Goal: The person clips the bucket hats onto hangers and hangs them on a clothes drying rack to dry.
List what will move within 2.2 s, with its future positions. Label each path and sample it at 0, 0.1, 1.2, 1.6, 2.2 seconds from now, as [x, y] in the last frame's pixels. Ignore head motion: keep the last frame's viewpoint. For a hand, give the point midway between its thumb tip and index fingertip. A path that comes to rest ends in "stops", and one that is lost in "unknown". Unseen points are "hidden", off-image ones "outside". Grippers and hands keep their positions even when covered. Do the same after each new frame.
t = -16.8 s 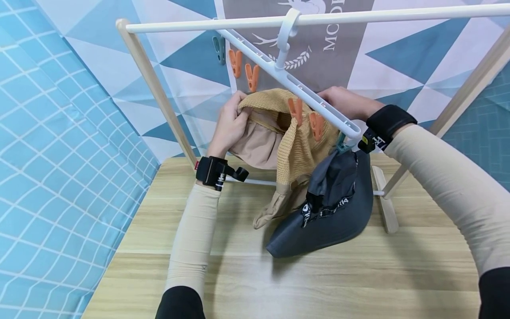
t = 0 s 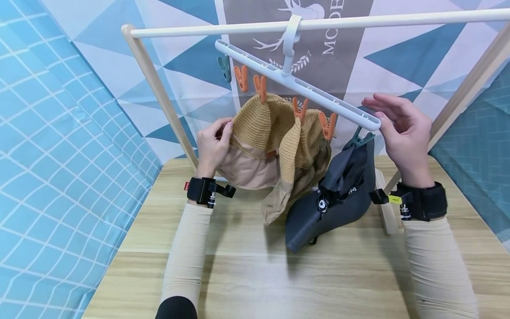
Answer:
left hand: [227, 120] [226, 120] [227, 127] [232, 131] unknown
right hand: [374, 103] [374, 104] [372, 116] [385, 100] unknown

